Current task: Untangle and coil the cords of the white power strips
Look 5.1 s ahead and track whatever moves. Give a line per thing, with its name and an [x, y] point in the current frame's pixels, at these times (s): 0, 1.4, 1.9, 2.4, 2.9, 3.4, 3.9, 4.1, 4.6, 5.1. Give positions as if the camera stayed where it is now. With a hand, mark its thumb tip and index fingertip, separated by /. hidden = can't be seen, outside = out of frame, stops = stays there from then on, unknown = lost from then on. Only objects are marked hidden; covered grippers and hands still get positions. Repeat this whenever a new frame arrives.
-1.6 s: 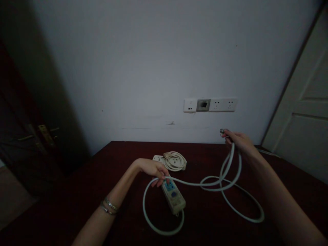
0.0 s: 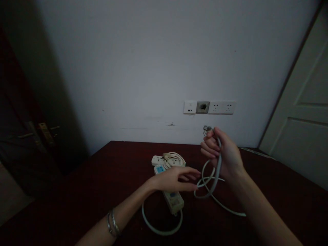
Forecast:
white power strip with blue sockets and long cord: [174, 197] [168, 191] [171, 196] [171, 196] [169, 193] stops
left hand: [196, 189]/[200, 177] [165, 148]/[172, 151] [187, 167]/[181, 153] [178, 152]/[188, 162] [166, 143]/[173, 148] [171, 145]/[174, 152] [157, 135]/[161, 144] [159, 136]/[162, 143] [175, 153]/[174, 148] [187, 169]/[187, 163]
right hand: [214, 127]/[211, 138] [190, 147]/[189, 156] [212, 134]/[213, 139] [207, 138]/[210, 148] [184, 151]/[179, 147] [186, 152]/[184, 158] [189, 144]/[187, 145] [190, 145]/[188, 143] [199, 143]/[193, 137] [191, 146]/[187, 144]

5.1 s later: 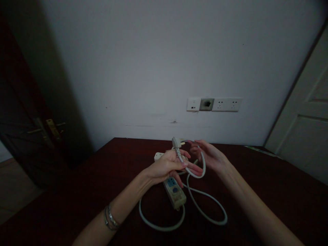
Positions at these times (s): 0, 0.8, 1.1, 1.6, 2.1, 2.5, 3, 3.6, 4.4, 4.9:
left hand: [190, 165]/[190, 159] [176, 143]/[173, 139] [175, 144]/[172, 140] [185, 169]/[188, 173] [178, 153]/[182, 149] [177, 158]/[178, 157] [179, 153]/[183, 153] [193, 165]/[193, 165] [204, 183]/[206, 181] [211, 191]/[213, 190]
right hand: [195, 143]/[190, 141] [206, 150]/[196, 150] [203, 169]/[194, 170] [197, 148]/[192, 149] [189, 148]/[182, 139] [183, 157]/[177, 152] [184, 151]/[180, 149] [201, 135]/[200, 141] [211, 139]/[210, 139] [215, 140]/[215, 139]

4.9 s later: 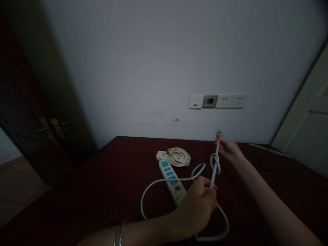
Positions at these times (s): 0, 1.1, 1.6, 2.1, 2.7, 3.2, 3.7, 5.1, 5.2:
left hand: [213, 191]/[216, 190] [188, 156]/[190, 160] [220, 214]/[227, 217] [177, 156]/[184, 140] [175, 155]/[188, 148] [172, 144]/[175, 139] [180, 147]/[183, 149] [184, 158]/[185, 154] [179, 149]/[179, 148]
right hand: [218, 138]/[218, 137] [229, 133]/[228, 130] unknown

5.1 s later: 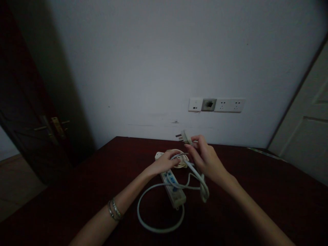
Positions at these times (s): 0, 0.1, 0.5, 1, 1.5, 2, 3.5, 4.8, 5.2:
left hand: [182, 159]/[184, 155] [178, 150]/[178, 149] [186, 162]/[183, 169] [170, 140]/[173, 146] [184, 160]/[188, 148] [177, 151]/[179, 153] [190, 172]/[192, 177] [184, 152]/[186, 155] [185, 167]/[193, 162]
right hand: [187, 147]/[188, 145] [188, 144]/[190, 142] [188, 144]/[190, 142] [182, 154]/[180, 154] [185, 147]/[185, 139] [198, 136]/[192, 140] [256, 134]/[267, 132] [261, 128]/[264, 126] [186, 160]/[186, 150]

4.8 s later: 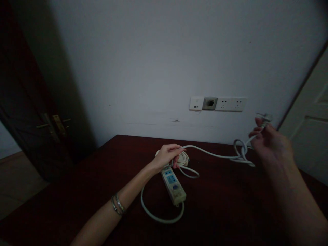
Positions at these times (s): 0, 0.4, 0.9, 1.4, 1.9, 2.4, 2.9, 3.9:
white power strip with blue sockets and long cord: [174, 184] [175, 186] [174, 184] [174, 183] [175, 185] [176, 188] [176, 190] [177, 185]
left hand: [185, 150]/[187, 153] [186, 164]/[194, 160] [181, 158]/[181, 151] [180, 147]/[178, 155] [176, 144]/[175, 155] [189, 156]/[180, 163] [187, 162]/[186, 168] [177, 145]/[179, 145]
right hand: [262, 127]/[265, 125] [187, 158]/[187, 148] [185, 163]/[182, 166] [184, 156]/[182, 150] [190, 144]/[191, 138] [194, 141]/[199, 133] [193, 141]/[195, 135] [186, 151]/[179, 148]

